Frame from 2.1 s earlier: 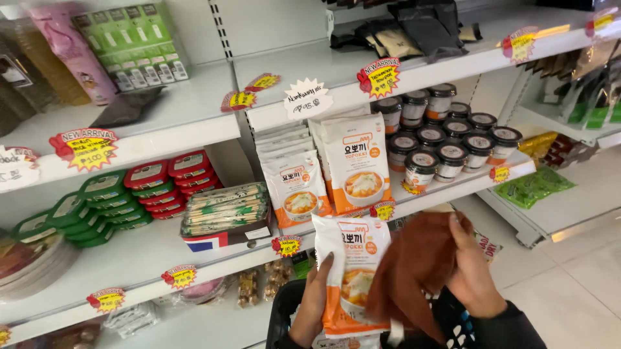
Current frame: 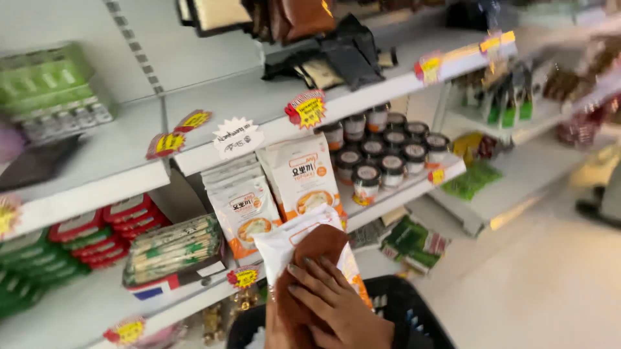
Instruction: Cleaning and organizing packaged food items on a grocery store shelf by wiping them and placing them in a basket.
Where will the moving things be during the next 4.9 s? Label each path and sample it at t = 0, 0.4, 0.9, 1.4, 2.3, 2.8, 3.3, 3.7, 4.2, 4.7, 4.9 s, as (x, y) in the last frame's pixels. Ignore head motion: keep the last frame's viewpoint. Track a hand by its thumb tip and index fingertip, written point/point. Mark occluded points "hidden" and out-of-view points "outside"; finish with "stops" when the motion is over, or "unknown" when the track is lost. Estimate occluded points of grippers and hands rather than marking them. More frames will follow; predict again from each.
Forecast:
brown cleaning cloth: (309, 276) (311, 306) (319, 306) (353, 293) (306, 286) (305, 290) (304, 293) (324, 318) hidden hidden hidden
white and orange Yopokki pouch: (310, 267) (341, 300) (280, 290) (310, 258) (296, 286) (289, 300) (273, 300) (291, 310) (170, 313) (269, 341) (269, 327)
left hand: (278, 332)/(285, 308) outside/(281, 327) (253, 310)/(269, 294) (277, 300)/(251, 270) unknown
right hand: (312, 330)/(294, 287) (314, 348)/(290, 309) (312, 330)/(300, 289) (352, 284)/(357, 253) (297, 326)/(291, 278) unknown

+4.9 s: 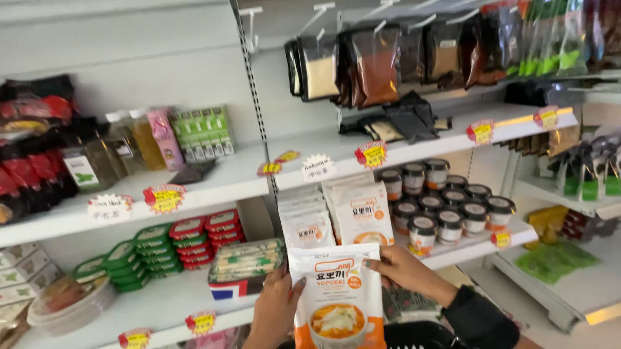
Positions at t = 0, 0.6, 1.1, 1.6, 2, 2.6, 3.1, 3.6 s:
white and orange Yopokki pouch: (336, 299) (313, 238) (319, 243) (322, 244) (323, 234) stops
white and orange Yopokki pouch: hidden hidden hidden hidden hidden (353, 344) (350, 341) (342, 314)
left hand: (300, 279)/(292, 273) (296, 229)/(292, 237) (307, 235)/(300, 240) (314, 235)/(289, 220) (357, 268)/(339, 244) (365, 348)/(367, 344) outside/(363, 342) (370, 315)/(368, 309)
right hand: (367, 262)/(369, 269) (335, 214)/(338, 215) (335, 222)/(340, 219) (330, 230)/(340, 214) (352, 254)/(352, 236) unknown

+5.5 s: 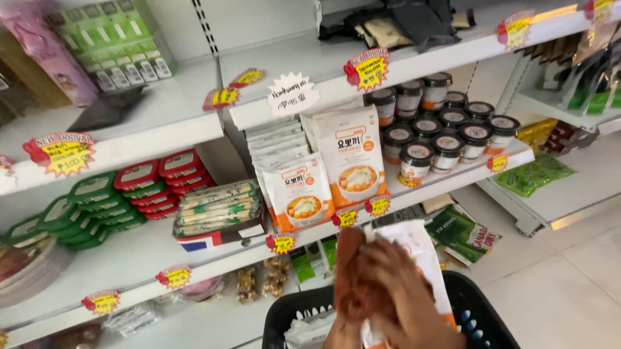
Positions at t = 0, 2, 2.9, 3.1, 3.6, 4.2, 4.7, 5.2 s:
brown cleaning cloth: (361, 279) (388, 269) (392, 279) (397, 317) (456, 274) hidden hidden hidden
white and orange Yopokki pouch: (408, 281) hidden hidden (370, 277) (381, 304) (300, 280) (322, 256) (296, 207)
right hand: (372, 313)/(367, 266) (383, 298)/(388, 245) (388, 315)/(396, 246) (384, 323)/(383, 259) (432, 284)/(430, 249) (409, 289)/(391, 303) (366, 245)/(359, 245) (319, 194)/(324, 194)

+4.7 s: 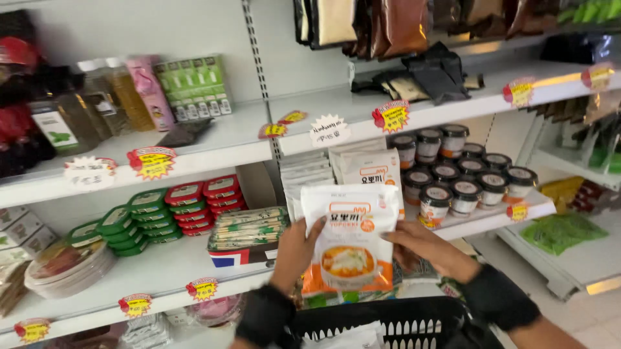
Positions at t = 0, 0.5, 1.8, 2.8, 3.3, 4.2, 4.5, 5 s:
brown cleaning cloth: hidden hidden hidden hidden hidden hidden (396, 307) (392, 283)
white and orange Yopokki pouch: (349, 238) (323, 215) (318, 217) (320, 215) (320, 210) stops
white and orange Yopokki pouch: (347, 341) (347, 341) (347, 341) (347, 341) (347, 341) outside (358, 346) (370, 312)
left hand: (318, 218)/(311, 225) (302, 230)/(304, 208) (308, 239)/(297, 226) (311, 226)/(298, 221) (356, 234)/(335, 224) (358, 328)/(359, 326) (355, 322)/(357, 307) (349, 288)/(348, 283)
right hand: (386, 235)/(380, 239) (345, 203)/(348, 205) (343, 216)/(350, 210) (353, 214)/(360, 208) (360, 227)/(374, 226) outside (407, 315)/(392, 293) (403, 303)/(384, 263)

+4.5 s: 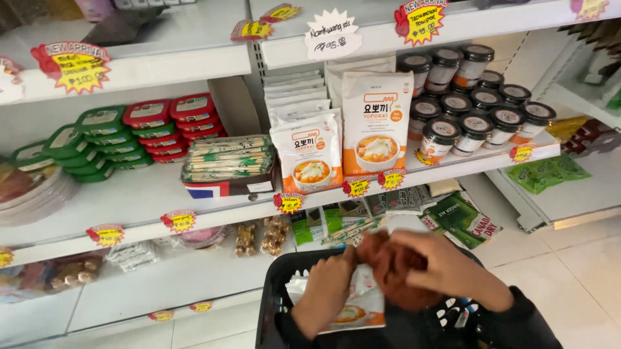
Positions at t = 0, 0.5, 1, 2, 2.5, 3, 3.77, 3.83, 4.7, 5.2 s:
brown cleaning cloth: (398, 269) (397, 244) (445, 232) (413, 210) (392, 212) (371, 249) (385, 264) (379, 275) (391, 236) (440, 262)
white and orange Yopokki pouch: (347, 299) (368, 275) (391, 258) (368, 250) (362, 257) (328, 224) (305, 224) (300, 223) (334, 234) (378, 239)
left hand: (346, 275)/(349, 259) (345, 248)/(345, 243) (345, 234)/(316, 197) (338, 245)/(344, 235) (328, 262)/(345, 255) (294, 242)/(311, 231) (304, 193)/(303, 186) (306, 193)/(305, 186) (335, 239)/(331, 225) (354, 243)/(323, 212)
right hand: (410, 280)/(394, 253) (409, 269)/(389, 219) (429, 227)/(426, 220) (401, 225)/(403, 188) (367, 257)/(356, 212) (375, 259)/(378, 217) (413, 285)/(423, 234) (355, 323)/(374, 238) (389, 240)/(387, 203) (399, 303)/(410, 258)

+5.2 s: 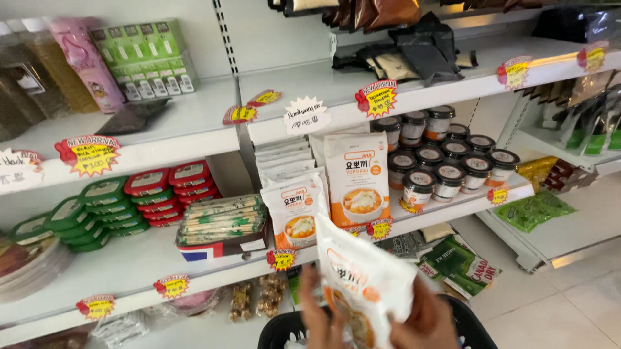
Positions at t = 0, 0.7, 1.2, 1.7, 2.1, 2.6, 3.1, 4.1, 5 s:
brown cleaning cloth: (422, 310) outside hidden hidden hidden hidden hidden hidden hidden
white and orange Yopokki pouch: (364, 291) (298, 294) (355, 315) (322, 220) (305, 218) (307, 222) (309, 215) (303, 213) (307, 209)
left hand: (343, 297)/(312, 268) (236, 307)/(235, 282) (305, 281)/(315, 271) (286, 210)/(278, 208) (287, 228)/(279, 227) (289, 241)/(281, 239) (295, 235)/(293, 228) (284, 220)/(273, 221) (340, 296)/(340, 289)
right hand: outside/(396, 308) (388, 328)/(378, 313) (390, 299)/(389, 296) (354, 206)/(351, 200) (326, 210)/(324, 200) (325, 215)/(324, 208) (335, 223)/(331, 218) (327, 214)/(336, 209) (353, 301)/(366, 301)

